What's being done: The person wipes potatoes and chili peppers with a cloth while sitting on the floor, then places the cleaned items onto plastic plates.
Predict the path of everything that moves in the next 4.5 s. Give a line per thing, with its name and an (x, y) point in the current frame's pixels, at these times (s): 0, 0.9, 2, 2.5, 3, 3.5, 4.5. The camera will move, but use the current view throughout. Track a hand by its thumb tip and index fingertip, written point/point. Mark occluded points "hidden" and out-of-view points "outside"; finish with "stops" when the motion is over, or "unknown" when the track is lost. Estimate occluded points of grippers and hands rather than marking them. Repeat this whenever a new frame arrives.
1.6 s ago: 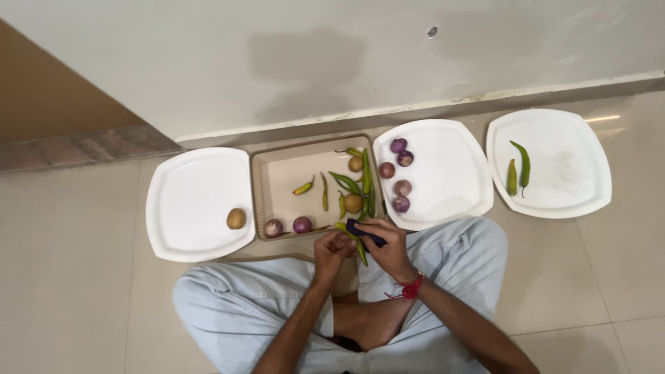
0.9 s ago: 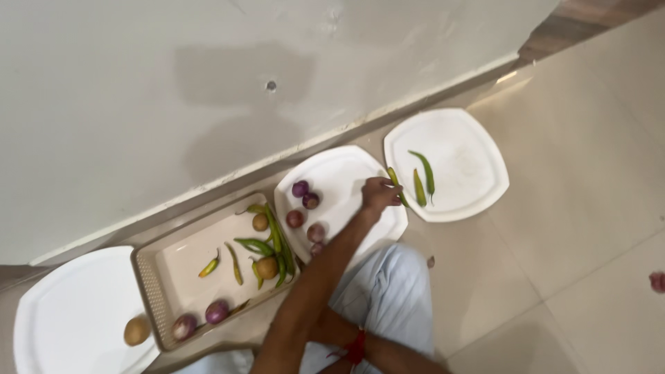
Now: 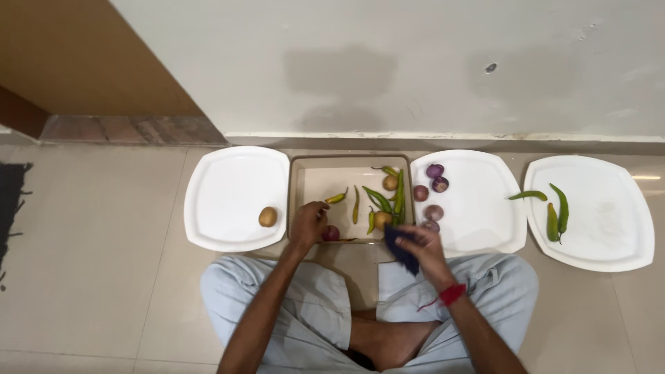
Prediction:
dark blue cloth: (400, 247) (379, 227) (325, 270) (335, 257) (332, 265) (321, 270) (326, 251)
round brown potato: (382, 219) (342, 222) (312, 267) (319, 277) (318, 279) (310, 271) (312, 248)
left hand: (324, 214)/(327, 206) (350, 232)/(345, 212) (328, 274)/(324, 248) (337, 283)/(331, 255) (339, 280)/(329, 254) (333, 272)/(324, 251) (326, 252)/(321, 233)
right hand: (399, 242)/(397, 230) (377, 222)/(380, 208) (341, 275)/(324, 270) (348, 266)/(335, 260) (346, 267)/(333, 264) (339, 277)/(325, 272) (340, 252)/(328, 246)

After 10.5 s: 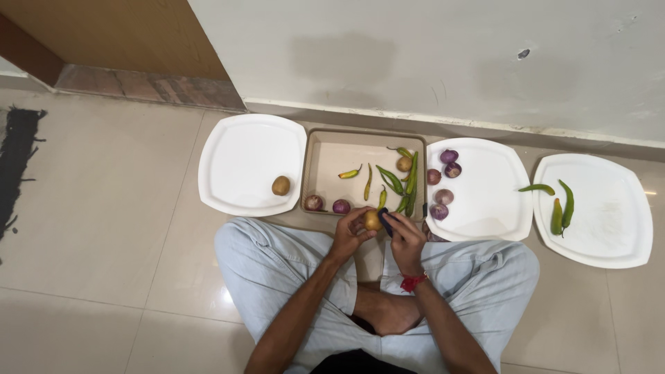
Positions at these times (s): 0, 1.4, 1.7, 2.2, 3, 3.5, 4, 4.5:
dark blue cloth: (386, 220) (383, 228) (382, 226) (385, 216) (377, 224) (380, 220) (362, 218) (378, 211)
right hand: (396, 226)/(385, 215) (391, 231)/(387, 219) (395, 231)/(385, 220) (397, 222)/(385, 211) (390, 233)/(377, 224) (394, 226)/(382, 217) (373, 228)/(363, 222) (389, 217)/(375, 210)

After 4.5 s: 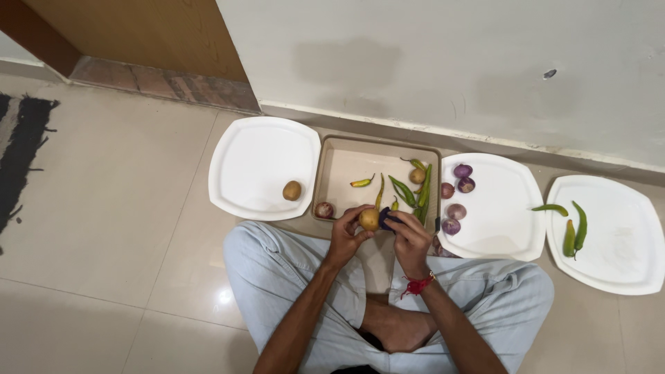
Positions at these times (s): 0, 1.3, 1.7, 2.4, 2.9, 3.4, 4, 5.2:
dark blue cloth: (387, 218) (371, 234) (385, 231) (389, 226) (388, 216) (379, 214) stops
left hand: (376, 233)/(371, 206) (386, 241)/(378, 232) (384, 237)/(383, 212) (384, 238)/(383, 213) (381, 230)/(377, 206) (375, 224)/(367, 203) (375, 221)/(362, 194) (375, 226)/(370, 211)
right hand: (397, 225)/(384, 218) (393, 242)/(379, 233) (401, 236)/(390, 230) (401, 234)/(390, 225) (400, 223)/(387, 213) (392, 222)/(378, 213) (389, 221)/(378, 209) (392, 227)/(381, 214)

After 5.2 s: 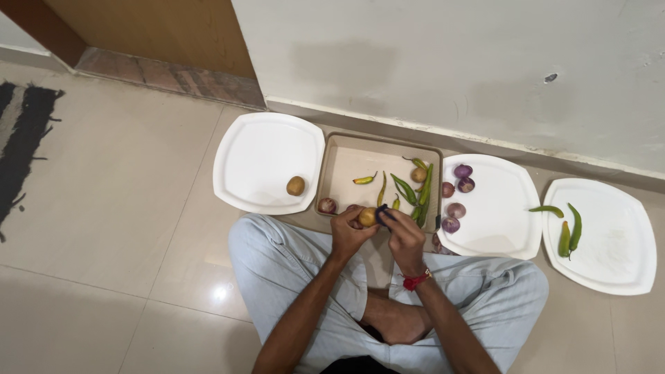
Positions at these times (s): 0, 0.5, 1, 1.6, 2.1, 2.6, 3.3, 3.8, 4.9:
dark blue cloth: (382, 215) (372, 229) (382, 251) (380, 253) (380, 254) (379, 253) (382, 257) (411, 236) (398, 231)
round brown potato: (367, 217) (367, 214) (297, 161) (302, 159) (309, 174) stops
small brown potato: (418, 175) (418, 175) (418, 175) (418, 175) (418, 175) (418, 175) (392, 189) (371, 200) (386, 231)
left hand: (378, 225)/(373, 211) (377, 224)/(371, 202) (295, 173)/(299, 147) (298, 164)/(293, 145) (299, 175)/(309, 162) (312, 168)/(323, 161) (416, 186)/(425, 174) (372, 208)/(376, 190) (382, 240)/(385, 221)
right hand: (394, 226)/(384, 213) (392, 232)/(376, 223) (397, 253)/(383, 246) (396, 255)/(380, 248) (395, 256)/(379, 249) (392, 255)/(380, 248) (390, 259)/(378, 251) (420, 238)/(413, 226) (409, 236)/(402, 226)

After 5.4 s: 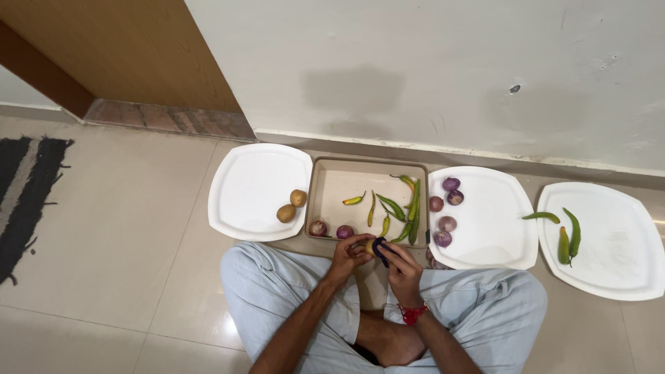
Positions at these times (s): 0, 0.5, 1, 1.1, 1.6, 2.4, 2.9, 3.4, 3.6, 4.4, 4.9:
dark blue cloth: (380, 249) (378, 248) (380, 247) (381, 245) (376, 251) (377, 252) (376, 250) (376, 249) (382, 247) (407, 250) (356, 242)
small brown potato: (371, 246) (350, 224) (369, 243) (369, 243) (368, 251) (362, 238) (367, 248) (367, 248) (370, 249) (351, 226) hidden
left hand: (372, 257)/(373, 237) (351, 233)/(348, 214) (371, 253)/(373, 232) (375, 255)/(375, 236) (377, 260)/(376, 240) (369, 248)/(368, 228) (377, 259)/(376, 237) (374, 255)/(376, 233) (376, 260)/(374, 237) (358, 238)/(353, 218) (367, 249)/(367, 233)
right hand: (391, 254)/(381, 243) (394, 255)/(380, 245) (396, 254)/(384, 243) (395, 252)/(384, 242) (392, 258)/(380, 247) (392, 257)/(379, 247) (392, 258)/(378, 246) (389, 260)/(376, 247) (394, 255)/(382, 241) (414, 247)/(415, 235) (378, 256)/(364, 242)

